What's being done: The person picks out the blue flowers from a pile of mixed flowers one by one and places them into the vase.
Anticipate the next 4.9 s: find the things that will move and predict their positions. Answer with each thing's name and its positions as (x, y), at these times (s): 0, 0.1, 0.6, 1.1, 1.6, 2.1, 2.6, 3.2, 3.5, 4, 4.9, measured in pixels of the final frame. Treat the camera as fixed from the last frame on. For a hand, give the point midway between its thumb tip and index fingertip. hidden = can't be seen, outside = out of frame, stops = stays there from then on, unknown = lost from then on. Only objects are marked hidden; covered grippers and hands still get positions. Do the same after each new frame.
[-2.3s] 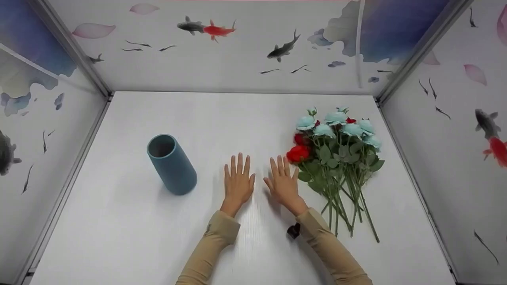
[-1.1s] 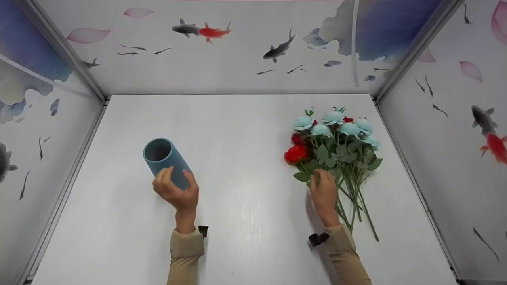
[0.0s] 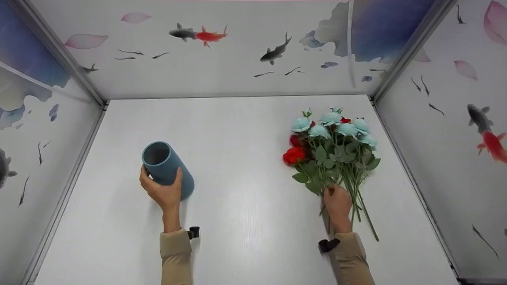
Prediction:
teal ceramic vase: (168, 169) (168, 170) (171, 169) (186, 166) (199, 164) (212, 163) (225, 163) (237, 162) stops
light blue flower stem: (318, 154) (317, 154) (320, 151) (318, 148) (309, 138) (297, 133) (290, 131) (285, 130) (285, 130) (282, 131) (274, 132)
left hand: (168, 167) (168, 167) (171, 167) (187, 164) (200, 162) (214, 161) (228, 161) (240, 161) (240, 163) (287, 165) (282, 164)
right hand: (329, 189) (329, 189) (328, 187) (326, 184) (317, 178) (306, 176) (298, 175) (293, 175) (292, 174) (289, 175) (282, 176)

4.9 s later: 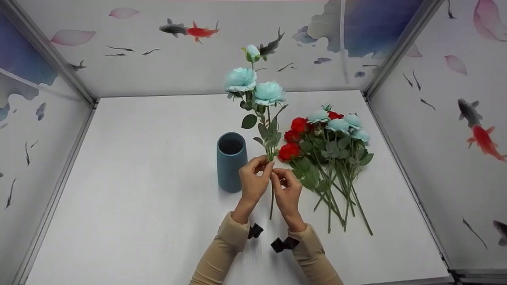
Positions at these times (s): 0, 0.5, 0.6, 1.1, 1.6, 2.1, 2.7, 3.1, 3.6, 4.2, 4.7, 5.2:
light blue flower stem: (267, 128) (259, 119) (255, 116) (229, 76) (210, 61) (208, 68) (215, 89) (217, 98) (218, 104) (220, 113) stops
left hand: (276, 161) (267, 154) (264, 150) (245, 118) (229, 100) (226, 103) (231, 121) (231, 127) (232, 133) (234, 138) stops
right hand: (276, 172) (281, 176) (286, 177) (311, 183) (313, 186) (313, 186) (317, 187) (328, 187) (334, 190) (333, 195) stops

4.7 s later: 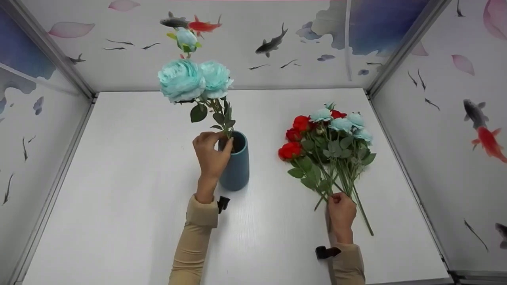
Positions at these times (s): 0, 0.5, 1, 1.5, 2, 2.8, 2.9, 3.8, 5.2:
light blue flower stem: (219, 112) (222, 114) (223, 118) (231, 125) (222, 124) stops
light blue flower stem: (334, 145) (334, 145) (334, 145) (334, 145) (336, 145) (341, 136) (337, 132) (295, 124) (282, 134)
left hand: (235, 138) (236, 139) (233, 143) (236, 141) (224, 138) (262, 155) (267, 157) (296, 160) (292, 159)
right hand: (334, 197) (334, 198) (334, 198) (334, 198) (332, 196) (329, 188) (327, 187) (298, 192) (294, 198)

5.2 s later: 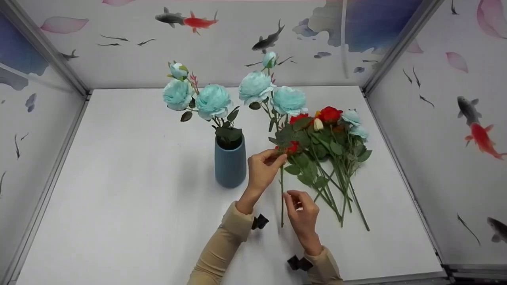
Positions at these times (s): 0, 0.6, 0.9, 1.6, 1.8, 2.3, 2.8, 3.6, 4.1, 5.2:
light blue flower stem: (279, 131) (266, 108) (232, 98) (156, 101) (168, 102) (188, 107) (202, 112) (210, 118) (215, 122) (219, 126)
left hand: (289, 155) (276, 132) (254, 120) (202, 112) (204, 112) (214, 117) (222, 122) (228, 130) (229, 134) (230, 140)
right hand: (290, 194) (332, 189) (332, 190) (328, 189) (327, 189) (336, 189) (347, 194) (349, 203) stops

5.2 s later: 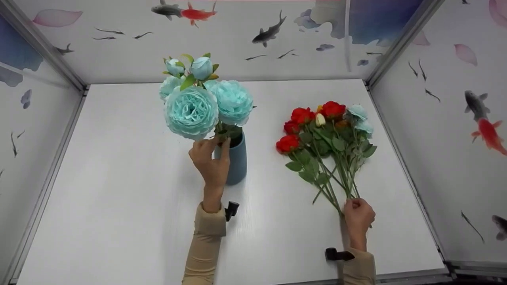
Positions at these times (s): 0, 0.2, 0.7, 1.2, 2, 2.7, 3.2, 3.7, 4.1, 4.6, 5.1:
light blue flower stem: (219, 123) (221, 122) (228, 127) (215, 130) (214, 130) (212, 133) (204, 130) stops
light blue flower stem: (357, 146) (360, 147) (370, 142) (369, 137) (362, 130) (360, 124) (356, 121) (345, 116) (333, 114) (312, 112) (298, 114)
left hand: (230, 138) (230, 137) (230, 140) (223, 136) (221, 136) (227, 152) (247, 165) (266, 164) (270, 162) (279, 162) (290, 158)
right hand: (352, 201) (354, 200) (358, 199) (356, 196) (349, 194) (346, 193) (342, 190) (333, 190) (325, 190) (311, 194) (301, 196)

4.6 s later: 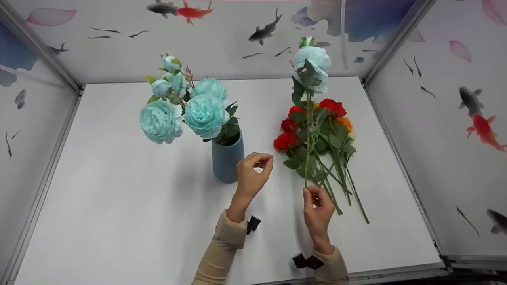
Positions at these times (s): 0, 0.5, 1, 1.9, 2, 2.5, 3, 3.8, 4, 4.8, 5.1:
light blue flower stem: (309, 109) (295, 111) (283, 114) (270, 118) (270, 119) (262, 106) (244, 76) (204, 86) (210, 91) (230, 96) (235, 106)
left hand: (276, 160) (288, 156) (290, 153) (286, 158) (286, 157) (280, 150) (266, 125) (227, 106) (223, 108) (233, 120) (236, 126)
right hand: (308, 190) (299, 193) (291, 196) (283, 201) (283, 201) (278, 191) (270, 166) (241, 143) stops

